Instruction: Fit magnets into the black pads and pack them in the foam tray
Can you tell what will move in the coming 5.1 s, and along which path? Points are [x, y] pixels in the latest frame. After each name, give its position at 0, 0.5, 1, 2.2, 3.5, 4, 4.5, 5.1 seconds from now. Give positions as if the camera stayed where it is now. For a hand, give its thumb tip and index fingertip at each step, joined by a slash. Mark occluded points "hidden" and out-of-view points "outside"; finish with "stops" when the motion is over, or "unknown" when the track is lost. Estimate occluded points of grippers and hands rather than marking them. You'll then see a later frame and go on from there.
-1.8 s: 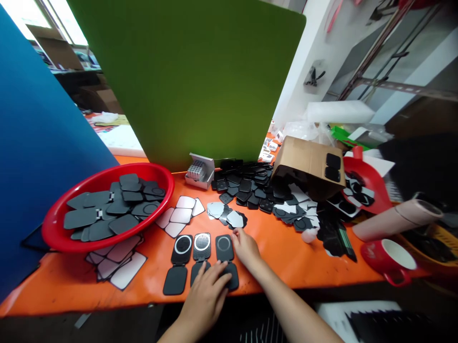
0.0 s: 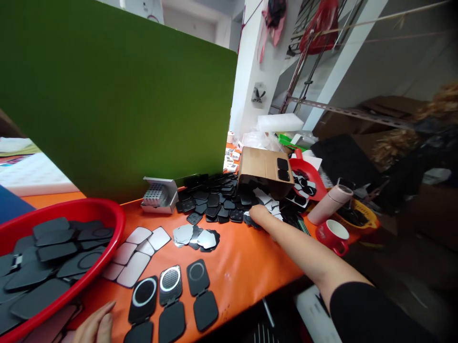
black adhesive sheet with white backing: hidden [229, 253] [201, 311] outside [192, 337] [192, 337] [192, 337] outside
black cover patch with ring: hidden hidden hidden [186, 323] [170, 287] [170, 287] [170, 288] [165, 290]
right hand: [248, 216]/[250, 212] [234, 229]/[231, 232] [203, 289]/[198, 290] [195, 312]/[199, 315] [176, 285]/[180, 288] [176, 283]/[180, 288] [174, 284]/[179, 282] [173, 339]/[168, 334]

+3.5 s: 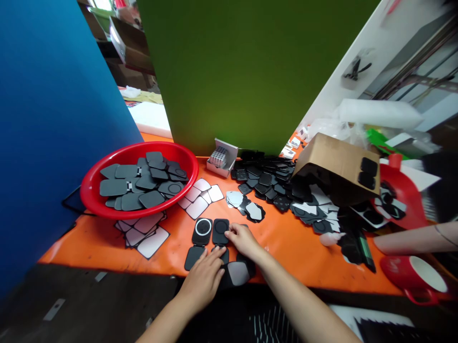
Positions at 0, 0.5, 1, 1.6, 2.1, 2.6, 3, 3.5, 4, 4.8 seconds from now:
black hinged pad: [199, 244] [199, 244] [199, 244] [199, 244] [199, 244] [199, 244] [199, 244] [204, 247] [210, 250] [252, 266]
black adhesive sheet with white backing: [233, 274] [233, 274] [233, 274] [224, 276] [222, 263] [231, 223] [205, 196] stops
black cover patch with ring: hidden hidden hidden hidden hidden [228, 241] [278, 208] [260, 218] [264, 228] [244, 241]
right hand: [228, 233]/[229, 236] [227, 231]/[229, 236] [225, 231]/[228, 232] [229, 268]/[224, 263] [228, 259]/[224, 255] [241, 232]/[235, 234] [291, 217]/[289, 213] [273, 229]/[268, 224] [273, 235]/[271, 233] [253, 238]/[254, 239]

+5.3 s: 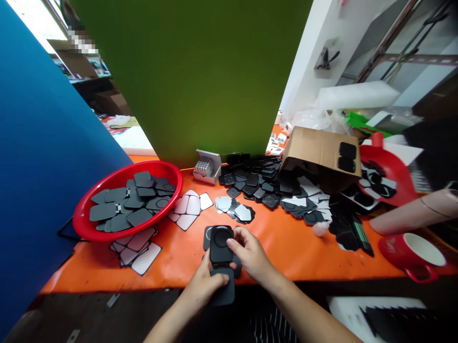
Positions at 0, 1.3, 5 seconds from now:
black hinged pad: [207, 241] [207, 241] [333, 329]
black cover patch with ring: [207, 236] [207, 236] [347, 317]
left hand: [228, 279]/[227, 250] [229, 261]/[225, 248] [304, 320]/[300, 309]
right hand: [229, 240]/[231, 240] [223, 243]/[225, 235] outside/[341, 332]

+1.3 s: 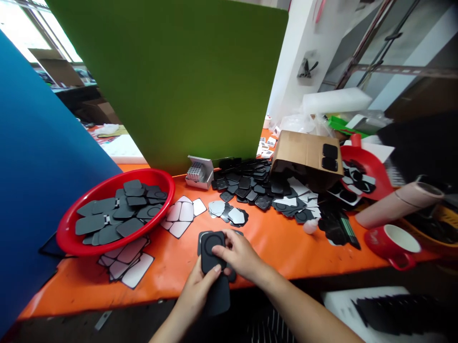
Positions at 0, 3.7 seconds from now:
black hinged pad: [200, 246] [339, 328]
black cover patch with ring: [200, 242] [318, 302]
left hand: [222, 265]/[219, 252] [298, 317]/[294, 307]
right hand: [216, 247]/[218, 239] outside/[333, 325]

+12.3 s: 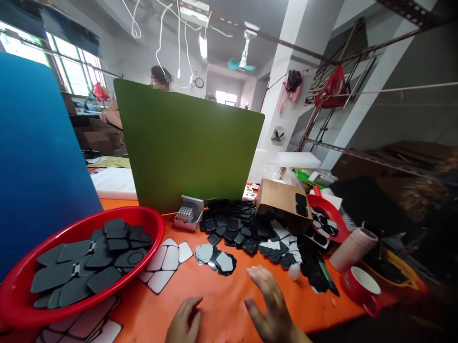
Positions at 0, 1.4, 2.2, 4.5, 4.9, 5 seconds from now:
black hinged pad: hidden hidden hidden hidden [196, 331] [213, 342]
left hand: [199, 311]/[203, 300] [155, 273]/[156, 257] [214, 258]/[218, 247] unknown
right hand: [253, 300]/[251, 276] [217, 269]/[222, 251] [219, 264]/[223, 249] outside outside outside

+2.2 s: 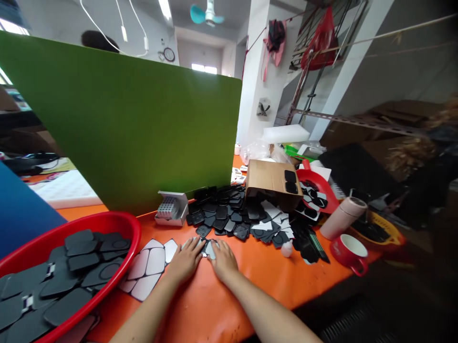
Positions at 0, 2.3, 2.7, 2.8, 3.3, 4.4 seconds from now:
black hinged pad: hidden hidden [180, 342] outside [212, 319] [210, 309]
small white stick: hidden [282, 335] [278, 330] outside [220, 306] [212, 314]
right hand: [209, 256]/[212, 240] [281, 319]/[278, 328] [277, 335]/outside outside [220, 309]/[220, 315] [215, 317]/[215, 325]

